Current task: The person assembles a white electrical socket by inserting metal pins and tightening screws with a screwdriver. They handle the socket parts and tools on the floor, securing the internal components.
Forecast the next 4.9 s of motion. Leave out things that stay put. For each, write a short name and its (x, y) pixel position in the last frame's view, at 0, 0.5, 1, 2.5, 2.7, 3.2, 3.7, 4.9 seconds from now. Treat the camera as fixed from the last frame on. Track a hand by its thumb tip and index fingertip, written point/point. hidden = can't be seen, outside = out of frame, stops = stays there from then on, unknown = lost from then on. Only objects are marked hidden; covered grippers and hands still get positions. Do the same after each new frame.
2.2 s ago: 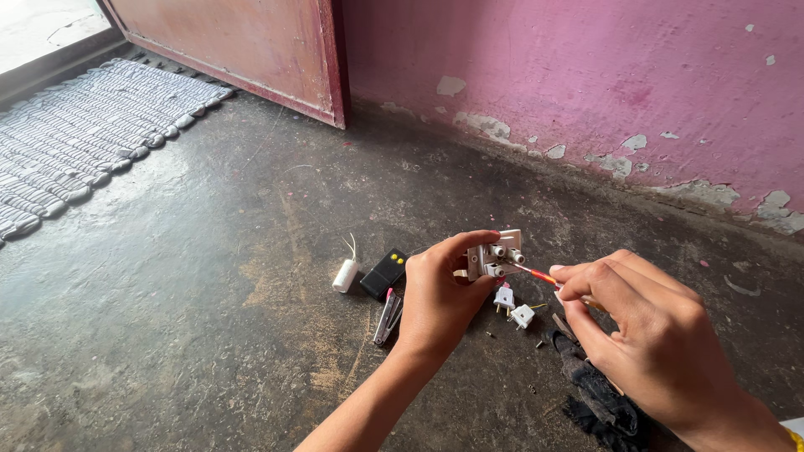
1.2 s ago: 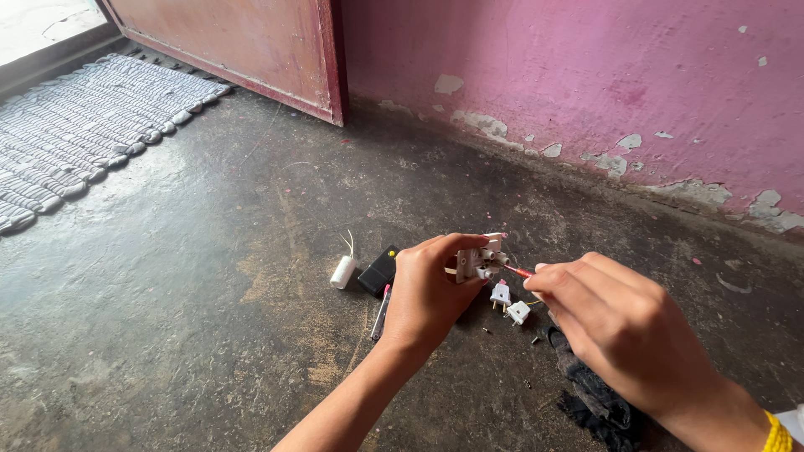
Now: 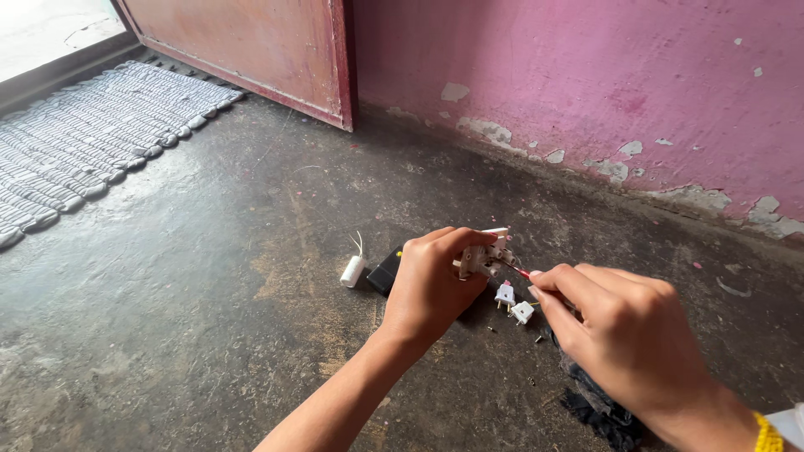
white electrical socket: (484, 254) (470, 253) (478, 249) (499, 277) (497, 276) (498, 271) (508, 273) (515, 272)
red and orange screwdriver: (530, 277) (524, 278) (562, 234) (542, 287) (540, 292) (538, 284) (546, 280) (552, 271)
left hand: (486, 278)/(497, 236) (472, 277)/(485, 236) (488, 267)/(479, 228) (501, 277)/(487, 254) (499, 267)/(494, 271) (496, 259)/(497, 269) (512, 282)/(500, 251) (506, 284)/(504, 252)
right hand: (536, 293)/(540, 279) (534, 282)/(530, 285) (560, 264)/(544, 244) (516, 304)/(505, 286) (518, 298)/(506, 297) (520, 287)/(509, 283) (531, 293)/(524, 266) (535, 287)/(528, 255)

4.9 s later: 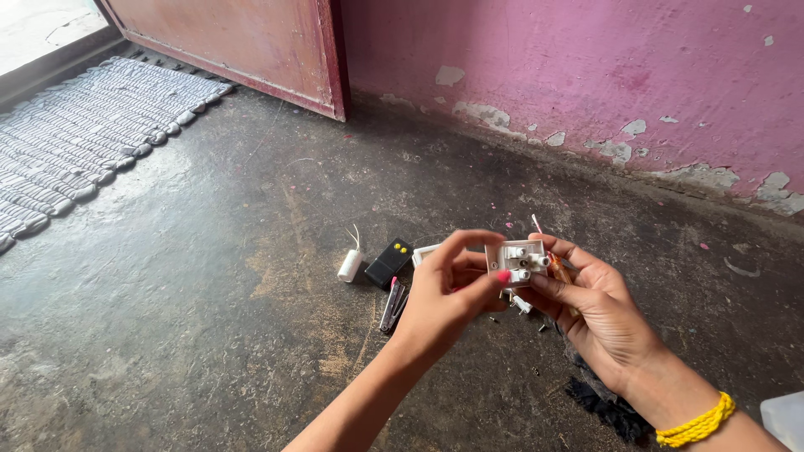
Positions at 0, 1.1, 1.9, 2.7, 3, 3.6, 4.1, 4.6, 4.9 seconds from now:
white electrical socket: (516, 262) (486, 371) (481, 378) (477, 381) (478, 381) (478, 383) (470, 382) (476, 389) (477, 388)
red and orange screwdriver: (554, 260) (526, 368) (494, 357) (506, 353) (511, 369) (493, 375) hidden hidden hidden
left hand: (507, 276)/(504, 242) (473, 367)/(468, 348) (471, 393)/(471, 364) (477, 398)/(468, 366) (476, 397)/(467, 367) (479, 399)/(468, 368) (472, 395)/(468, 368) (475, 400)/(466, 369) (479, 402)/(467, 370)
right hand: (538, 277)/(529, 243) (509, 384)/(503, 361) (499, 388)/(491, 369) (516, 370)/(499, 342) (516, 377)/(514, 364) (510, 381)/(501, 370) (497, 384)/(507, 387) (497, 376)/(499, 373) (495, 361)/(495, 360)

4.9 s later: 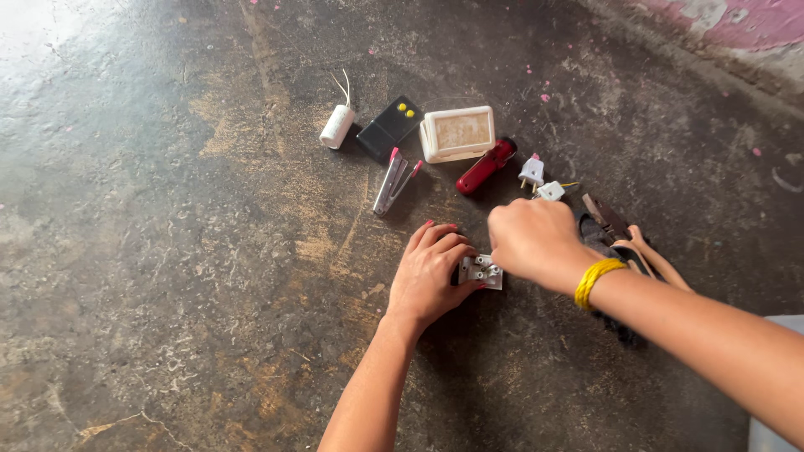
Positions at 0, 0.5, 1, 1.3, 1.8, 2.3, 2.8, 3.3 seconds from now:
right hand: (508, 246)/(506, 245) (527, 260)/(516, 254) (509, 266)/(505, 261) (506, 256)/(508, 253) (509, 258)/(512, 254) (517, 266)/(513, 255) (513, 267)/(517, 258) (501, 265)/(509, 268)

